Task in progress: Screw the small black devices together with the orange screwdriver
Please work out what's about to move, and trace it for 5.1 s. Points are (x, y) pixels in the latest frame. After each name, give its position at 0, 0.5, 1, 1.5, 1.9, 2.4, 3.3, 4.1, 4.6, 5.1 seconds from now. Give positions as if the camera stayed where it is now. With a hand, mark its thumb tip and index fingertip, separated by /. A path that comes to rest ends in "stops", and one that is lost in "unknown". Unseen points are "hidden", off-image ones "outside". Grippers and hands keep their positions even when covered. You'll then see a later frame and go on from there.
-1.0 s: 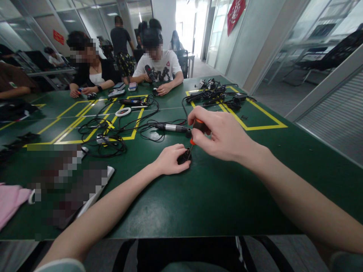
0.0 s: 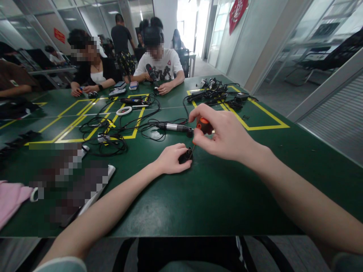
right hand: (194, 131)/(191, 127) (193, 128)/(193, 127) (187, 128)/(193, 127) (192, 128)/(192, 126) (192, 130)/(190, 124) (192, 128)/(191, 125) (192, 129)/(192, 125) (196, 132)/(190, 119) (191, 133)/(185, 128) (196, 128)/(188, 122)

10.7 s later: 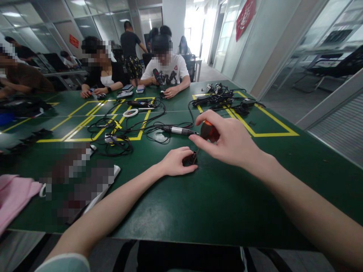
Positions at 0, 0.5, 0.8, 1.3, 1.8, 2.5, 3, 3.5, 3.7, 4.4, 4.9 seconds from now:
right hand: (192, 137)/(195, 129) (192, 136)/(197, 128) (200, 135)/(193, 121) (198, 135)/(194, 125) (193, 136)/(194, 126) (195, 131)/(197, 129) (199, 133)/(195, 126) (201, 132)/(196, 127) (192, 131)/(200, 132) (200, 133)/(196, 126) (197, 132)/(196, 127)

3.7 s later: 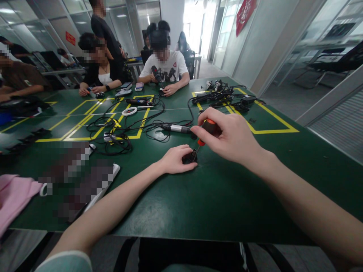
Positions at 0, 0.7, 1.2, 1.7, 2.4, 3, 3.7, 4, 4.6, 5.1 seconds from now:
right hand: (192, 129)/(199, 130) (199, 131)/(195, 124) (197, 130)/(195, 124) (195, 128)/(196, 127) (200, 129)/(195, 123) (190, 131)/(196, 128) (200, 131)/(194, 121) (195, 127)/(201, 129) (200, 130)/(198, 126) (201, 130)/(198, 125)

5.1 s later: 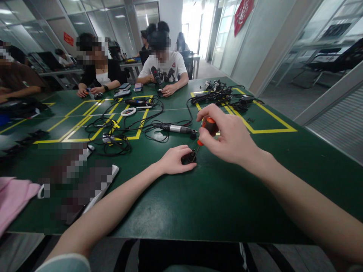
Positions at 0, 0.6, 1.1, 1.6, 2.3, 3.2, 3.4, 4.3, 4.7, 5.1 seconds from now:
right hand: (200, 130)/(197, 125) (193, 128)/(198, 128) (192, 128)/(198, 129) (192, 128)/(198, 129) (194, 133)/(193, 126) (197, 129)/(189, 117) (193, 128)/(194, 130) (196, 125)/(195, 128) stops

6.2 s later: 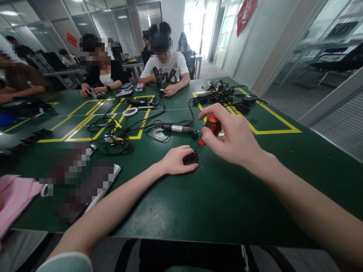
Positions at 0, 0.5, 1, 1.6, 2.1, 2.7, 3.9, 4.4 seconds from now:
orange and black screwdriver: (208, 133) (207, 134) (207, 135) (206, 134) (206, 134) (207, 136) (209, 163) (209, 163)
right hand: (202, 129)/(197, 123) (198, 130)/(198, 127) (194, 130)/(200, 129) (198, 130)/(198, 120) (200, 131)/(198, 122) (195, 132)/(199, 127) (198, 146)/(192, 143) (197, 161)/(191, 155)

